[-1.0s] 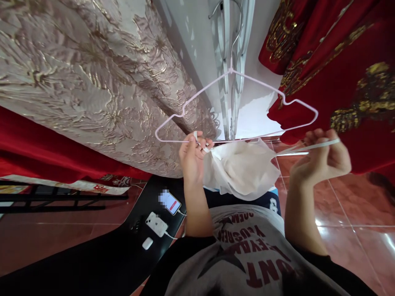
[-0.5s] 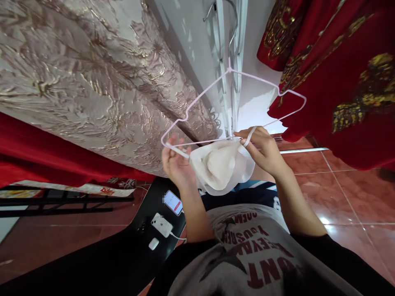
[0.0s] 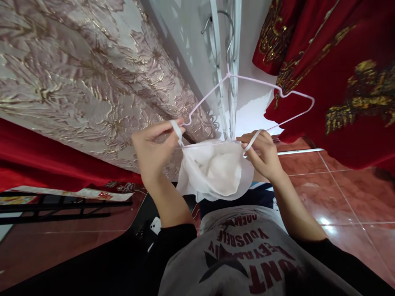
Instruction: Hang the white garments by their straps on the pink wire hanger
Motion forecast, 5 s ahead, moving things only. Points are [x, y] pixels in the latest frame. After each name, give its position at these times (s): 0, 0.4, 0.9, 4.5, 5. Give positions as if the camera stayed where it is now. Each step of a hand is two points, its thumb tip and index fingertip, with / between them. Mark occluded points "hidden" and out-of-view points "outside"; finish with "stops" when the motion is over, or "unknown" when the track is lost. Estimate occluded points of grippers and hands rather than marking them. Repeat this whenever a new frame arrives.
white strappy garment: [216, 170] [218, 169] [223, 169] [239, 180] [240, 180]
left hand: [181, 127]/[180, 120] [194, 132]/[190, 131] [187, 141]/[192, 146] [278, 222]/[273, 218] [205, 170]/[208, 171]
right hand: [243, 145]/[233, 142] [239, 147]/[231, 142] [248, 145]/[243, 138] [238, 139]/[235, 135] [235, 143]/[230, 136]

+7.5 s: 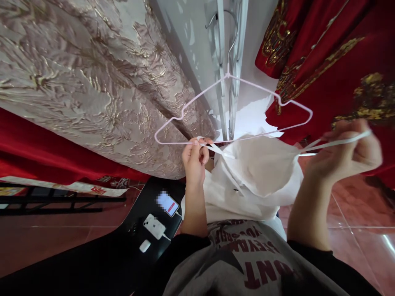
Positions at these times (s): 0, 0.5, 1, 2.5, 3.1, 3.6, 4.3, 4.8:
pink wire hanger: [228, 76] [232, 75] [231, 75] [230, 75] [230, 75] [224, 77] [223, 77] [220, 77]
white strappy garment: [250, 174] [231, 174] [233, 177] [231, 172] [217, 171] [227, 170] [229, 169] [240, 166]
left hand: [198, 139]/[204, 146] [170, 154]/[168, 149] [192, 132]/[190, 125] [194, 143]/[200, 141] [145, 134]/[133, 123] [182, 143]/[191, 145] [181, 141]/[189, 145] [179, 142]/[186, 146]
right hand: [350, 128]/[347, 122] [257, 139]/[247, 138] [255, 142]/[245, 140] [238, 142]/[234, 136] [242, 144]/[236, 141] [250, 141]/[251, 128] [266, 125]/[264, 124] [320, 114]/[345, 99]

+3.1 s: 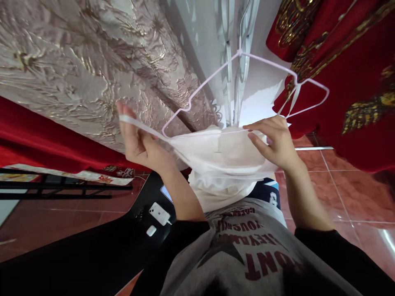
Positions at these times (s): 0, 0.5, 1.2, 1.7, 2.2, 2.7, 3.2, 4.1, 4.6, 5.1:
pink wire hanger: [240, 53] [233, 55] [232, 55] [229, 56] [235, 55] [241, 53] [239, 54] [237, 54] [241, 52] [242, 54]
white strappy garment: [222, 163] [233, 162] [234, 161] [246, 158] [230, 164] [221, 164] [230, 162] [253, 155] [236, 154] [238, 159]
left hand: [146, 121]/[132, 108] [185, 132]/[194, 134] [184, 130]/[193, 134] [182, 131]/[189, 136] [193, 134]/[199, 135] [163, 123]/[158, 114] [176, 111]/[182, 122] [181, 126]/[186, 134] [197, 131]/[200, 133] [200, 143]/[204, 145]
right hand: [250, 135]/[243, 132] [259, 132]/[261, 117] [278, 114]/[275, 113] [342, 103]/[377, 83] [238, 142]/[234, 129] [245, 142]/[243, 135] [247, 140]/[243, 138] [338, 83]/[337, 81] [262, 122]/[256, 111] [243, 127]/[234, 126]

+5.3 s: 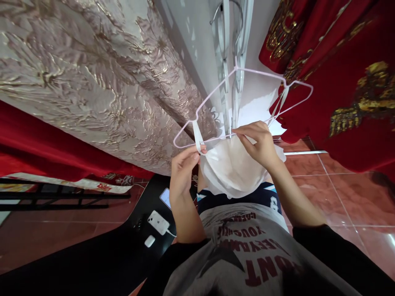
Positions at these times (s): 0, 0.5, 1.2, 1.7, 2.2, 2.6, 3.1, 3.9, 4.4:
pink wire hanger: [236, 69] [234, 68] [227, 69] [225, 70] [232, 69] stops
white strappy garment: [238, 166] [217, 162] [233, 161] [245, 158] [225, 160] [222, 165] [230, 160] [230, 160] [236, 161]
left hand: [197, 152]/[202, 146] [164, 146]/[159, 137] [189, 134]/[198, 139] [188, 130]/[196, 138] [179, 146]/[176, 138] [183, 118]/[183, 112] [187, 128]/[190, 131] [188, 127]/[192, 134] [206, 142]/[209, 140]
right hand: [238, 134]/[229, 133] [234, 141]/[225, 133] [262, 119]/[261, 120] [315, 115]/[323, 104] [248, 130]/[238, 132] [247, 134]/[237, 137] [245, 137]/[240, 136] [278, 117]/[276, 114] [238, 138]/[233, 134]

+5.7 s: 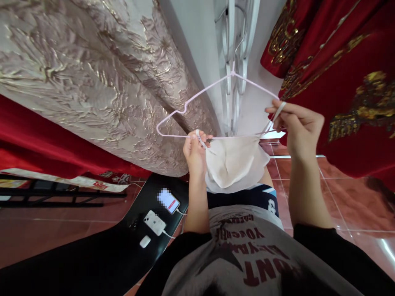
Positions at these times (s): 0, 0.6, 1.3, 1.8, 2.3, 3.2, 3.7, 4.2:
white strappy garment: [236, 163] [236, 171] [220, 166] [229, 165] [247, 163] [236, 166] [217, 162] [238, 164]
left hand: [194, 132]/[201, 135] [204, 134]/[209, 135] [191, 123]/[187, 117] [189, 135]/[193, 137] [177, 132]/[183, 137] [205, 142]/[207, 148] [167, 137]/[174, 132] [189, 134]/[200, 142]
right hand: [279, 112]/[273, 107] [251, 141]/[241, 139] [247, 135]/[236, 128] [245, 138]/[238, 129] [288, 114]/[291, 109] [240, 139]/[234, 138] [234, 145]/[226, 137] [264, 125]/[261, 122]

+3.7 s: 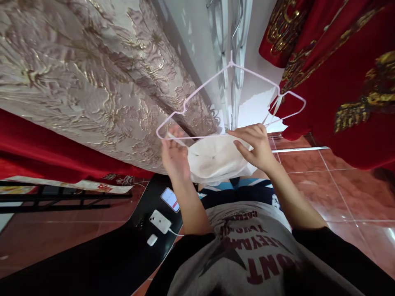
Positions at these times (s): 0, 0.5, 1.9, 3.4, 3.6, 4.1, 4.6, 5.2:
white strappy garment: [217, 160] [239, 161] [224, 164] [231, 158] [235, 161] [217, 160] [238, 162] [243, 159]
left hand: [163, 137]/[171, 131] [185, 133]/[198, 139] [183, 119]/[185, 114] [183, 134]/[190, 134] [203, 140]/[208, 143] [140, 140]/[147, 128] [190, 134]/[197, 139] [181, 131]/[189, 139]
right hand: [234, 141]/[225, 134] [265, 118]/[261, 115] [246, 136]/[240, 132] [231, 139]/[227, 131] [236, 133]/[229, 130] [234, 138]/[226, 132] [269, 127]/[273, 113] [322, 110]/[330, 97]

